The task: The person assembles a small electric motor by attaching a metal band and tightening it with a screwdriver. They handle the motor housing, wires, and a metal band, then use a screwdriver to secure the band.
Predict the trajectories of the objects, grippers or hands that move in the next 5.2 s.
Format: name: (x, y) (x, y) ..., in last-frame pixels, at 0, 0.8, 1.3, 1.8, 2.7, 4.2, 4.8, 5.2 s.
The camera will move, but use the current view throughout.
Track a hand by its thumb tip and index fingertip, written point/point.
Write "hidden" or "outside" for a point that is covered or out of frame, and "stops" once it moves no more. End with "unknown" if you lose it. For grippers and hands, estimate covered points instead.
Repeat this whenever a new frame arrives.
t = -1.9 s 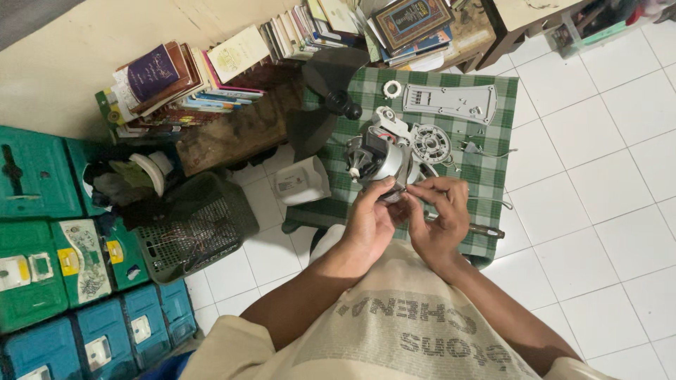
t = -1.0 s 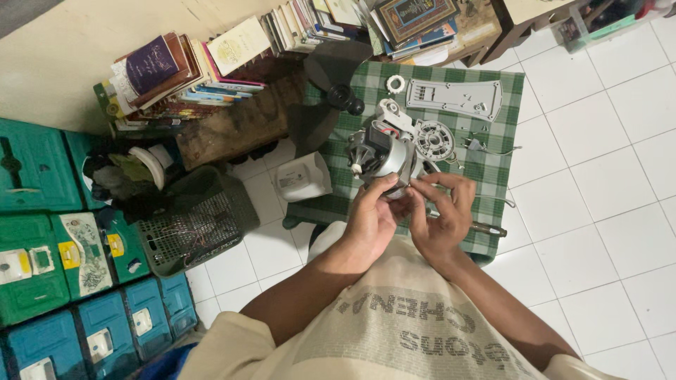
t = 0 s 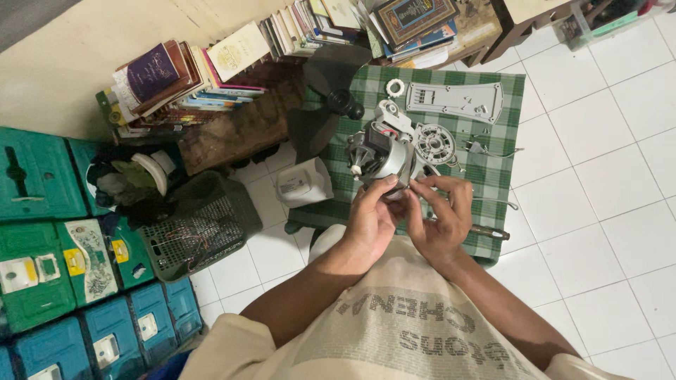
silver electric fan motor: (389, 158) (389, 157) (391, 158) (389, 157) (375, 164) (392, 179) (345, 212) hidden
left hand: (389, 179)/(394, 176) (388, 177)/(394, 174) (390, 180)/(394, 175) (387, 179)/(394, 177) (370, 177)/(388, 171) (391, 194)/(397, 186) (345, 221)/(344, 215) (361, 212)/(362, 208)
right hand: (409, 191)/(415, 182) (409, 189)/(416, 181) (411, 192)/(419, 185) (411, 189)/(418, 183) (532, 200)/(522, 199) (491, 342)/(489, 348) (540, 299)/(541, 301) (546, 244)/(548, 241)

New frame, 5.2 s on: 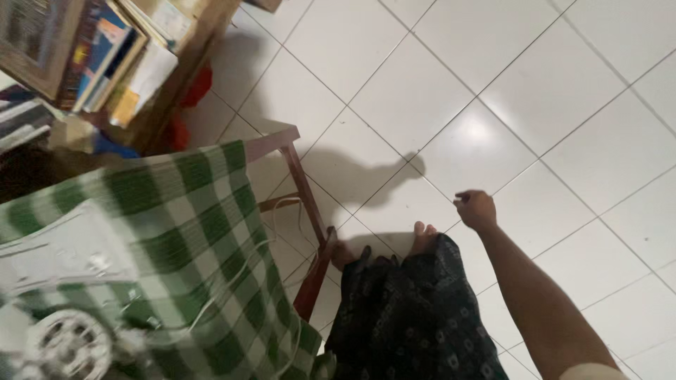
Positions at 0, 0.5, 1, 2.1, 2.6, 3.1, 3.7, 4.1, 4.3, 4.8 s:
silver electric fan motor: hidden hidden hidden (251, 286) (236, 278) (236, 275) (230, 272) stops
left hand: (246, 272)/(252, 264) (286, 216)/(294, 209) (274, 235)/(284, 228) (250, 293)/(281, 288) (237, 282)/(271, 279) (235, 282)/(265, 282) (232, 284)/(263, 280) (224, 288)/(257, 275) (225, 288)/(256, 273) (229, 286)/(254, 278)
right hand: (455, 202)/(458, 197) (429, 119)/(430, 116) (398, 224)/(405, 218) (279, 324)/(273, 315) (256, 309)/(243, 305) (250, 304)/(247, 298) (250, 304)/(244, 297) (248, 300)/(231, 301) stops

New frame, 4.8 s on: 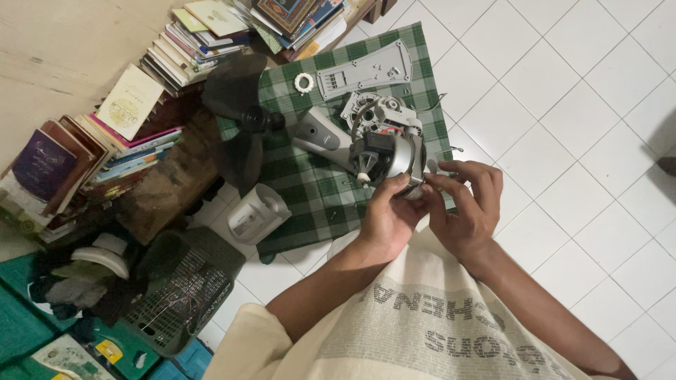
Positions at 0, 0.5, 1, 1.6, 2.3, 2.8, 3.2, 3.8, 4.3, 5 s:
left hand: (400, 177)/(415, 174) (401, 176)/(420, 170) (401, 177)/(419, 175) (397, 174)/(425, 169) (396, 175)/(427, 174) (394, 171)/(427, 173) (392, 171)/(422, 171) (396, 172)/(427, 166) (403, 177)/(429, 171) (395, 175)/(419, 166)
right hand: (429, 182)/(432, 175) (429, 182)/(432, 176) (431, 182)/(439, 173) (429, 198)/(438, 175) (427, 218)/(436, 178) (426, 223)/(437, 177) (426, 216)/(440, 174) (425, 194)/(438, 181) (431, 189)/(442, 180) (425, 186)/(434, 173)

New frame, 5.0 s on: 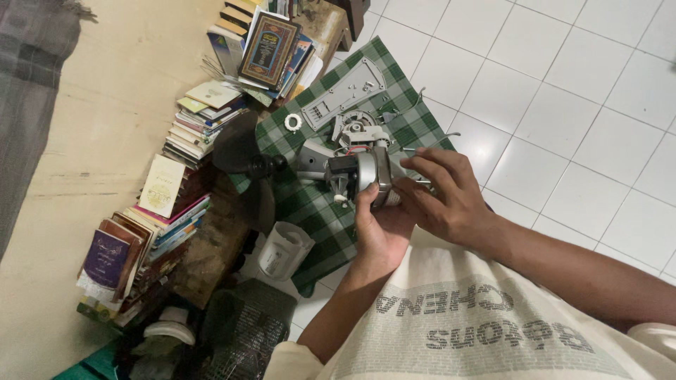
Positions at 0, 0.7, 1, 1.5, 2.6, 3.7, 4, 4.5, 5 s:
silver electric fan motor: (367, 176) (366, 180) (356, 189) (340, 207) (329, 205) (325, 188) (332, 185) (348, 184) (354, 193)
black-handled screwdriver: hidden hidden hidden hidden hidden (446, 182) (425, 181) (408, 182) (382, 173)
left hand: (373, 187)/(396, 172) (371, 185)/(394, 174) (366, 194)/(384, 181) (354, 205)/(372, 191) (344, 201)/(360, 189) (337, 206)/(330, 193) (342, 207)/(331, 194) (356, 210)/(348, 193) (357, 212)/(355, 201)
right hand: (400, 191)/(401, 177) (404, 184)/(399, 174) (394, 187)/(388, 179) (376, 198)/(370, 192) (367, 195)/(359, 189) (440, 193)/(434, 183) (425, 193)/(421, 180) (399, 187)/(392, 186) (383, 216)/(370, 163)

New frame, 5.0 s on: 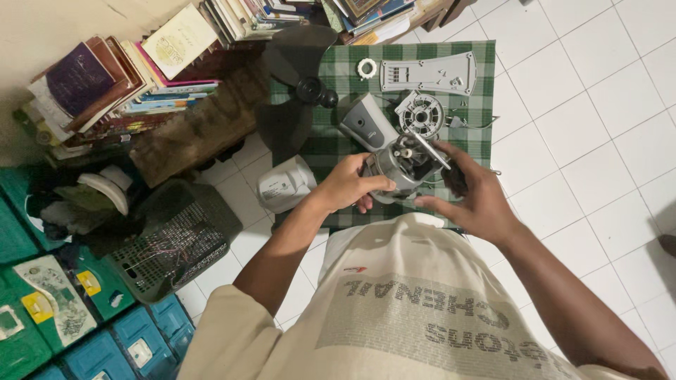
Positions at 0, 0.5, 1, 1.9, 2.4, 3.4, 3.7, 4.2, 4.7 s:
silver electric fan motor: (399, 166) (408, 164) (404, 150) (364, 146) (378, 145) (419, 153) (422, 142) (419, 148) (422, 149)
black-handled screwdriver: (444, 161) (454, 148) (447, 134) (440, 166) (418, 180) (448, 181) (465, 172) (471, 167) (465, 168)
grey plastic fan neck housing: (369, 123) (369, 123) (369, 123) (389, 182) (393, 181) (369, 115) stops
left hand: (391, 184)/(389, 174) (396, 205)/(394, 172) (395, 183)/(385, 150) (353, 183)/(341, 147) (361, 186)/(349, 140) (412, 175)/(402, 143) (411, 172)/(401, 135) (410, 175)/(401, 136) (405, 174)/(402, 125)
right hand: (420, 201)/(436, 146) (412, 197)/(438, 145) (416, 170)/(431, 141) (417, 177)/(422, 171) (395, 204)/(403, 177) (435, 180)/(431, 170) (450, 168)/(446, 160) (448, 169)/(451, 158) (441, 173)/(445, 174)

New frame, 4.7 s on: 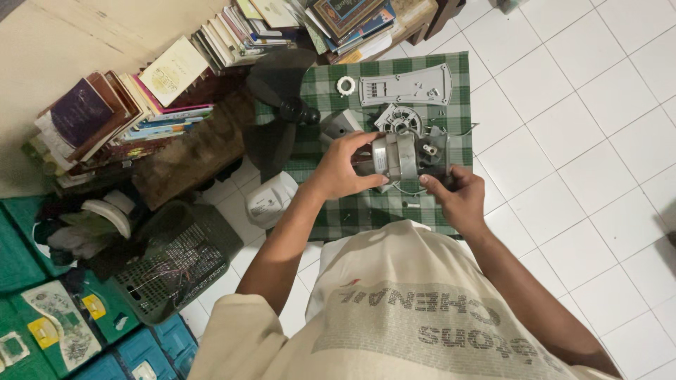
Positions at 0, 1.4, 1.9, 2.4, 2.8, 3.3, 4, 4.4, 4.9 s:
silver electric fan motor: (404, 156) (408, 152) (371, 124) (399, 142) (410, 147) (415, 144) (416, 137) stops
black-handled screwdriver: (448, 171) (467, 196) (415, 183) (415, 183) (437, 186) (475, 191) (449, 173) (448, 172) (454, 172)
grey plastic fan neck housing: (342, 126) (377, 180) (384, 169) (379, 166) (380, 164) (397, 162) stops
left hand: (387, 181)/(380, 135) (377, 164)/(397, 126) (343, 143)/(353, 106) (371, 152)/(394, 117) (379, 156)/(412, 123) (386, 157)/(414, 116) (392, 155)/(417, 111) (396, 151)/(415, 107) (398, 150)/(405, 113)
right hand: (425, 178)/(430, 179) (431, 204)/(442, 212) (394, 192)/(403, 174) (395, 182)/(403, 178) (395, 177)/(402, 167) (470, 190)/(473, 177) (444, 192)/(440, 166) (443, 190)/(441, 165) (454, 180)/(457, 168)

